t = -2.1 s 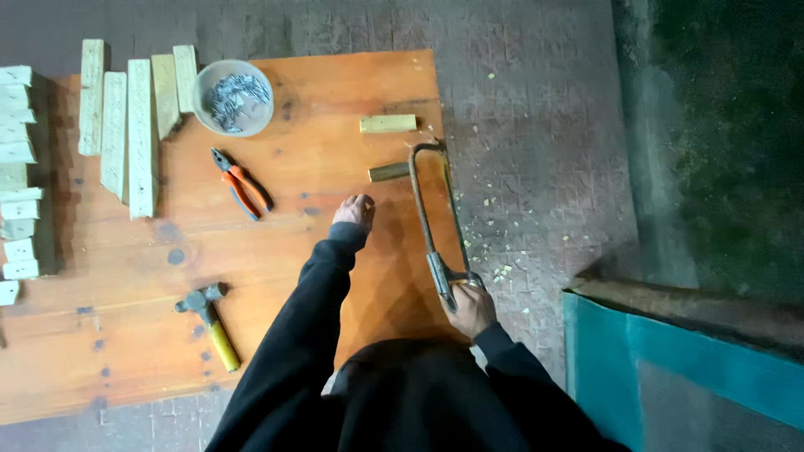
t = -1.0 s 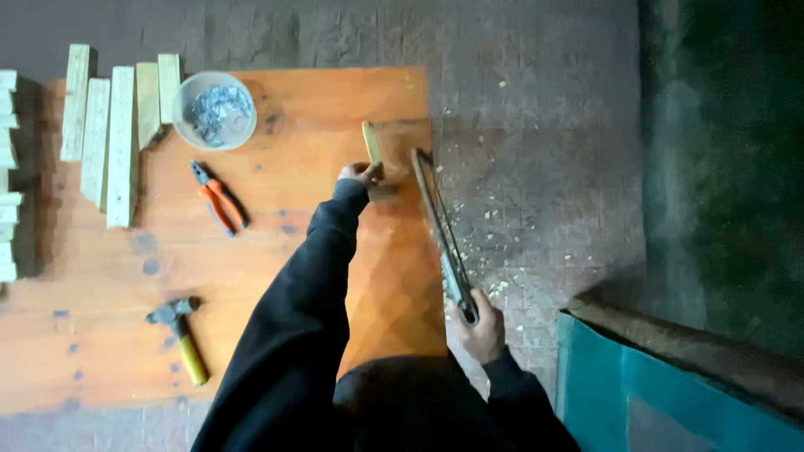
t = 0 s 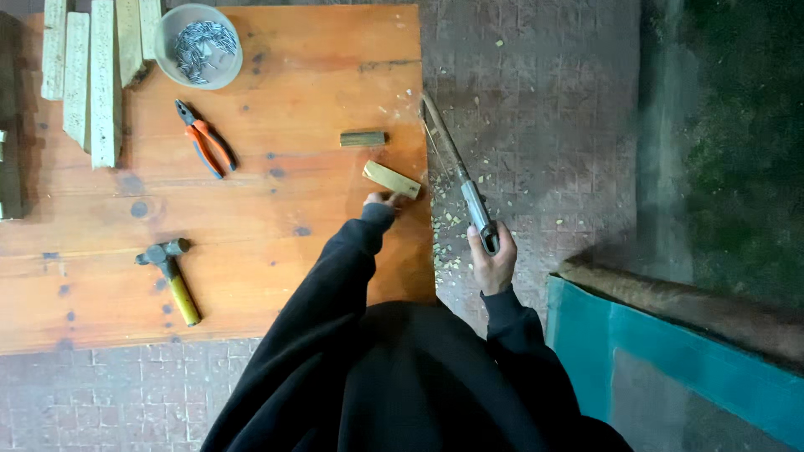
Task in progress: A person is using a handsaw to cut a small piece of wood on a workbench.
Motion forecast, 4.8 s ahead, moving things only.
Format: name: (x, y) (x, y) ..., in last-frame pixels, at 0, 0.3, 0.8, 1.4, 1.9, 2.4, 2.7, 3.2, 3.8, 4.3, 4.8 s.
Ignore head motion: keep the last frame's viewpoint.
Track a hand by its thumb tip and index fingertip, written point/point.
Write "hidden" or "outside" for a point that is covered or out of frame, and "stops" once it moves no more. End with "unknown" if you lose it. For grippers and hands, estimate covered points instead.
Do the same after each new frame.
metal hacksaw: (465, 180) (469, 186) (478, 192) (488, 199) (492, 200) (480, 197) (482, 195) (486, 190) (485, 188) (478, 170) (466, 169)
small light yellow wood block: (392, 180) (391, 180) (397, 170) (420, 194) (412, 197) (414, 178) (414, 173) (416, 169) (416, 169) (419, 159) (418, 160)
left hand: (398, 194)/(399, 196) (374, 191)/(364, 161) (371, 186)/(369, 181) (408, 201)/(418, 172) (401, 196)/(398, 183) (401, 191)/(396, 171) (397, 190)/(396, 166) (396, 175)/(398, 164) (421, 176)/(418, 167) (414, 162)/(415, 151) (419, 165)/(414, 150)
right hand: (472, 229)/(479, 232) (479, 238)/(486, 237) (487, 241)/(493, 242) (492, 246)/(500, 250) (497, 247)/(503, 253) (489, 247)/(494, 250) (487, 245)/(494, 250) (491, 240)/(496, 248) (487, 234)/(494, 244) (474, 217)/(478, 236) (459, 218)/(463, 229)

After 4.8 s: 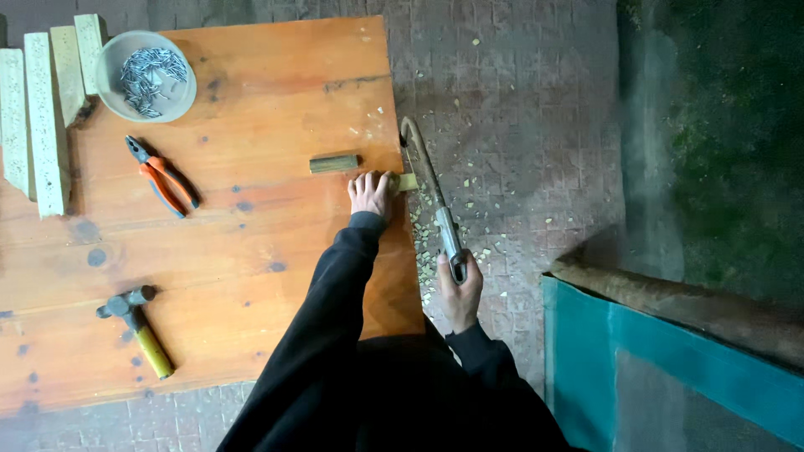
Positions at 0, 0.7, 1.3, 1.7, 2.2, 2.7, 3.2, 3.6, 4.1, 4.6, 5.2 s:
metal hacksaw: (441, 203) (432, 164) (431, 195) (421, 134) (436, 188) (427, 148) (433, 187) (436, 190) (446, 194) (433, 182) (431, 162)
right hand: (437, 258)/(443, 267) (426, 214)/(427, 228) (422, 256)/(424, 275) (414, 175)/(415, 183) (428, 238)/(428, 261) (419, 199)/(420, 213) (427, 244)/(428, 267) (434, 246)/(437, 270) (445, 247)/(444, 271) (427, 232)/(436, 252) (438, 197)/(434, 231)

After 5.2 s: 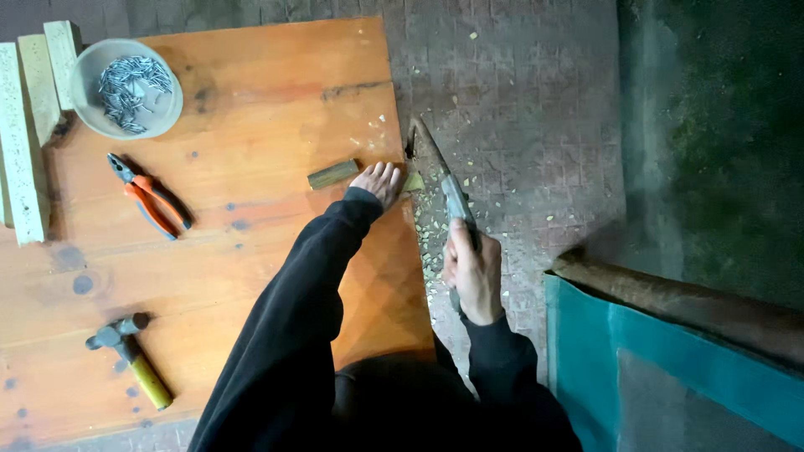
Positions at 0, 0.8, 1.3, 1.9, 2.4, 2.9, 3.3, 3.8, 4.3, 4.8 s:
metal hacksaw: (448, 181) (436, 206) (437, 159) (427, 170) (441, 169) (425, 136) (434, 198) (426, 148) (427, 147) (445, 187)
right hand: (456, 219)/(453, 257) (427, 259)/(436, 294) (438, 195)/(439, 210) (424, 221)/(424, 242) (440, 215)/(450, 220) (418, 179)/(419, 190) (430, 264)/(432, 289) (424, 188)/(428, 196) (419, 198)/(421, 210) (434, 248)/(436, 272)

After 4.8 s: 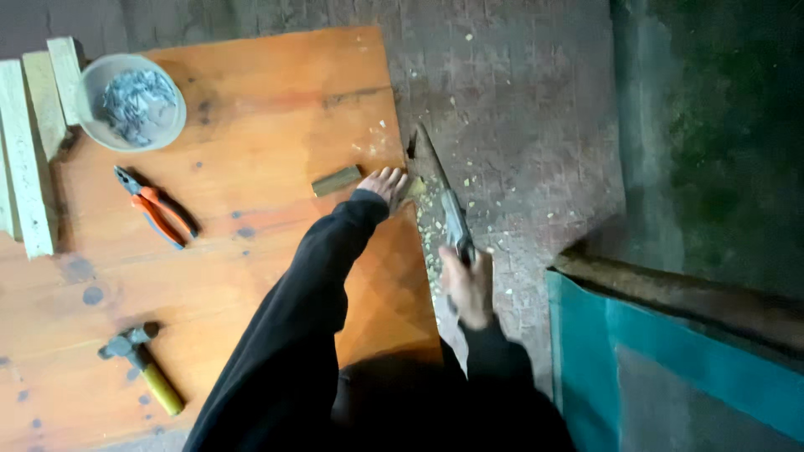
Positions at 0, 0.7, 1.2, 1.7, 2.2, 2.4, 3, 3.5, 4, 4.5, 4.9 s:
metal hacksaw: (447, 193) (431, 165) (445, 203) (425, 138) (430, 156) (436, 193) (421, 141) (422, 134) (424, 133) (440, 177) (441, 180)
right hand: (439, 253)/(442, 276) (424, 218)/(426, 236) (439, 263)/(439, 287) (422, 175)/(424, 189) (425, 206)/(427, 219) (433, 255)/(433, 270) (417, 171)/(423, 188) (422, 172)/(421, 183) (423, 153)/(424, 174) (454, 211)/(442, 248) (456, 209)/(445, 247)

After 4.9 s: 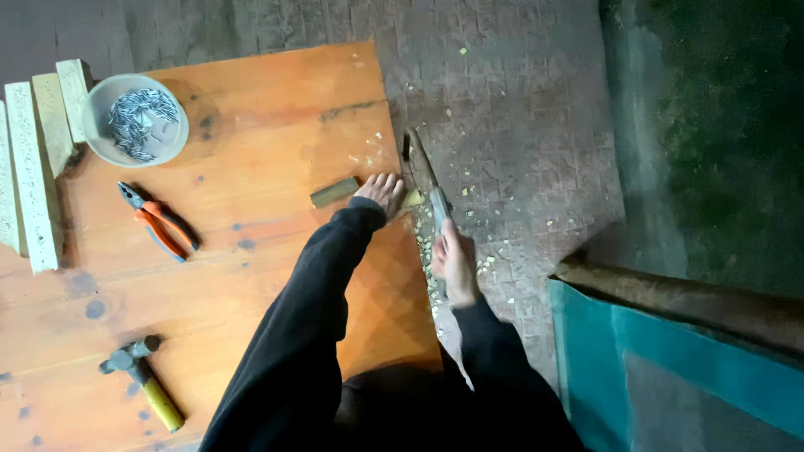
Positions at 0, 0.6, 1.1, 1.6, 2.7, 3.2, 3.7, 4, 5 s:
metal hacksaw: (435, 190) (432, 200) (439, 213) (442, 198) (439, 194) (422, 169) (428, 144) (434, 144) (465, 185)
right hand: (450, 217)/(440, 256) (453, 236)/(437, 276) (457, 244)/(448, 291) (464, 212)/(455, 265) (442, 237)/(441, 258) (427, 206)/(426, 196) (430, 177)/(428, 194) (434, 173)/(431, 190) (466, 231)/(469, 253)

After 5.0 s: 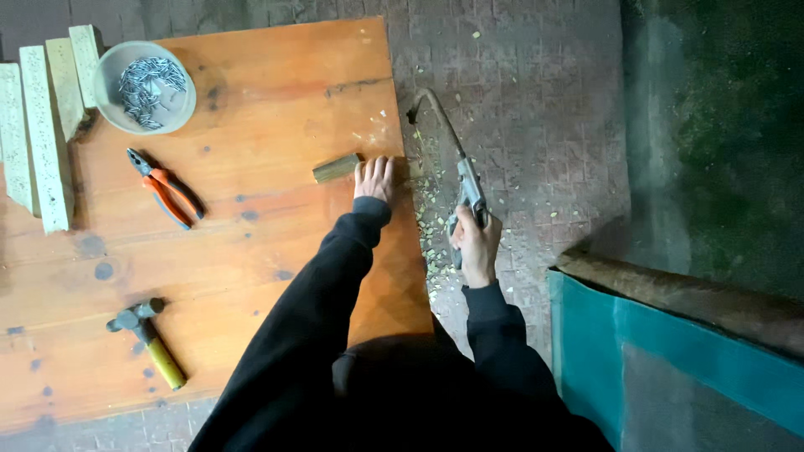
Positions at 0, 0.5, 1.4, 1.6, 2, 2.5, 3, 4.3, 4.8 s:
metal hacksaw: (460, 159) (447, 179) (432, 181) (437, 172) (433, 166) (426, 136) (426, 181) (423, 133) (427, 135)
right hand: (459, 206)/(461, 227) (445, 226)/(448, 247) (427, 237)/(427, 251) (433, 219)/(433, 240) (425, 220)/(429, 237) (421, 180)/(421, 190) (422, 236)/(424, 257) (423, 163)/(423, 178) (428, 167)/(432, 180)

